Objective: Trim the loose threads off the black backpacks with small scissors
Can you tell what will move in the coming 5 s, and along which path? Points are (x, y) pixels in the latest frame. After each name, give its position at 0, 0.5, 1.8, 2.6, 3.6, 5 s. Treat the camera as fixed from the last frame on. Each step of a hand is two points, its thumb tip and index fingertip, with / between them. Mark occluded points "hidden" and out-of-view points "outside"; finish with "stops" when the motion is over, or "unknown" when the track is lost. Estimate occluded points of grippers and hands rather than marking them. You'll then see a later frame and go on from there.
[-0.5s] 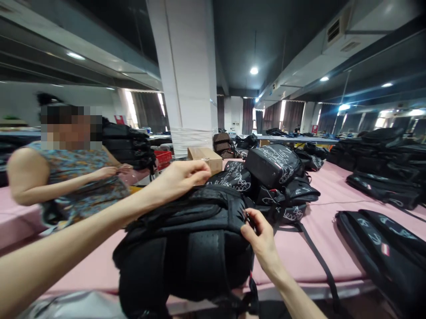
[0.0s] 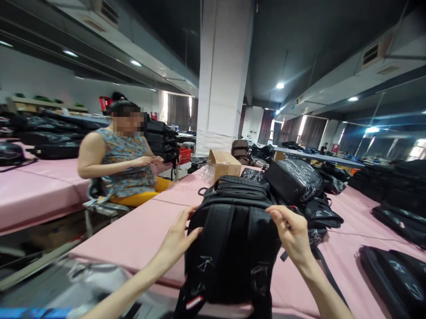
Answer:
black backpack with white doodle print: (232, 244) (212, 251) (237, 241) (228, 240) (217, 258) (211, 253)
small black thread scissors: hidden hidden (281, 207) (279, 202) hidden (261, 193)
left hand: (197, 224)/(198, 208) (202, 235)/(203, 218) (233, 231)/(235, 210) (254, 241)/(251, 207) (244, 265)/(240, 225) (222, 192)/(215, 197)
right hand: (269, 212)/(263, 213) (213, 208)/(219, 201) (272, 207)/(277, 209) (270, 201)/(271, 199) (228, 204)/(225, 201) (252, 204)/(259, 208)

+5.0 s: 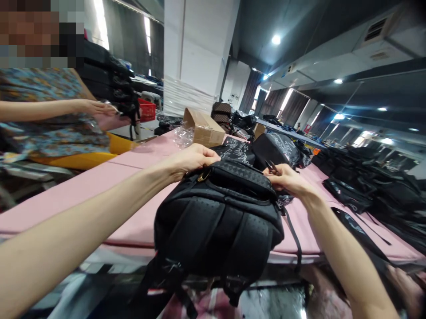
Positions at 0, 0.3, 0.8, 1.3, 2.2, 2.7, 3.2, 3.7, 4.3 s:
black backpack with white doodle print: (218, 226) (233, 235) (221, 228) (219, 234) (223, 224) (225, 231) (205, 285) (201, 258) (204, 258)
small black thread scissors: (272, 167) (273, 170) (284, 174) (278, 214) (280, 206) (284, 212) (256, 236) (240, 250) (244, 250)
left hand: (227, 163)/(216, 167) (245, 189)/(246, 186) (252, 222)/(231, 218) (246, 181)/(238, 180) (190, 207)/(184, 225) (220, 232)/(224, 222) (216, 187)/(226, 198) (189, 240)/(202, 253) (188, 242)/(198, 256)
right hand: (262, 178)/(266, 182) (263, 178)/(268, 182) (279, 176)/(276, 183) (260, 219)/(266, 225) (270, 221)/(263, 220) (271, 223)/(264, 220) (251, 201)/(252, 207) (232, 251)/(241, 261) (235, 251)/(242, 262)

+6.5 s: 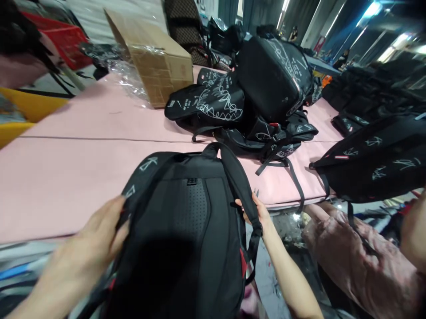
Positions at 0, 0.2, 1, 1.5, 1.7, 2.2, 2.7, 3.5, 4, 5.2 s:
black backpack with white doodle print: (183, 239) (179, 234) (186, 235) (180, 241) (177, 241) (173, 244) (171, 245) (170, 246) stops
small black thread scissors: (256, 194) (253, 193) (258, 193) (267, 202) (256, 199) (155, 185) (152, 187) (152, 197) (149, 197) (144, 232)
right hand: (250, 194)/(237, 201) (249, 193)/(237, 201) (252, 194)/(242, 200) (255, 199)/(265, 190) (241, 197)/(251, 184) (158, 187)/(165, 183) (157, 186)/(163, 186) (154, 198)/(159, 196) (150, 199)/(158, 199) (145, 233)/(152, 230)

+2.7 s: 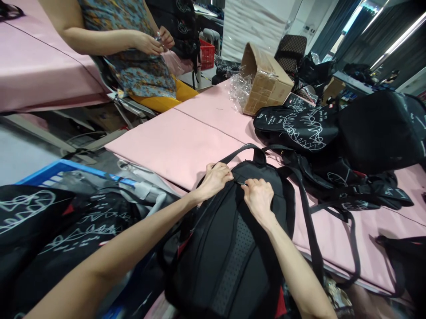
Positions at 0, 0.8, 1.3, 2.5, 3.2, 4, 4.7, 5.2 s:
small black thread scissors: (240, 183) (237, 191) (235, 190) (224, 217) (261, 230) outside outside outside
left hand: (232, 178)/(231, 183) (226, 188)/(227, 190) (226, 187)/(228, 190) (213, 210)/(214, 213) (181, 225)/(180, 223) unknown
right hand: (245, 186)/(247, 187) (238, 194)/(241, 194) (236, 192)/(240, 195) (225, 219)/(228, 218) (267, 238)/(267, 232) outside outside (279, 317)/outside

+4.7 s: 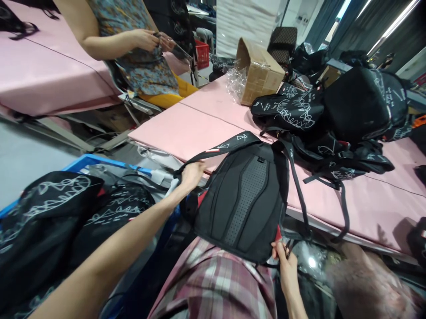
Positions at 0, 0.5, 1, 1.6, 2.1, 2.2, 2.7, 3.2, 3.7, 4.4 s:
black backpack with white doodle print: (245, 199) (245, 199) (245, 200) (237, 201) (229, 201) (228, 200) (225, 199) (230, 193) (252, 192) (262, 195)
small black thread scissors: (289, 245) (289, 245) (289, 245) (236, 193) (221, 175) (217, 175) (222, 178) (236, 182) (265, 213) (312, 264)
left hand: (210, 168)/(211, 171) (222, 169)/(220, 169) (222, 176)/(224, 175) (214, 177)/(213, 178) (205, 174)/(207, 177) (204, 173)/(206, 177) (202, 172)/(197, 171) unknown
right hand: (278, 242)/(272, 247) (278, 241)/(272, 247) (277, 241)/(271, 248) (237, 196)/(242, 188) (222, 179)/(225, 177) (219, 178)/(222, 177) (223, 179)/(223, 178) (241, 183)/(243, 179) (281, 268)/(276, 261) (310, 263)/(306, 257)

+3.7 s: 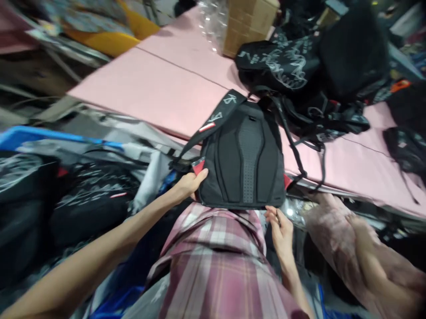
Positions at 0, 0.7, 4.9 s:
black backpack with white doodle print: (243, 155) (253, 158) (241, 158)
small black thread scissors: (258, 173) (297, 208) (243, 223)
left hand: (206, 171)/(204, 186) (223, 175)/(223, 185) unknown
right hand: (273, 214)/(268, 210) (296, 208)/(292, 205) (244, 221)/(243, 216)

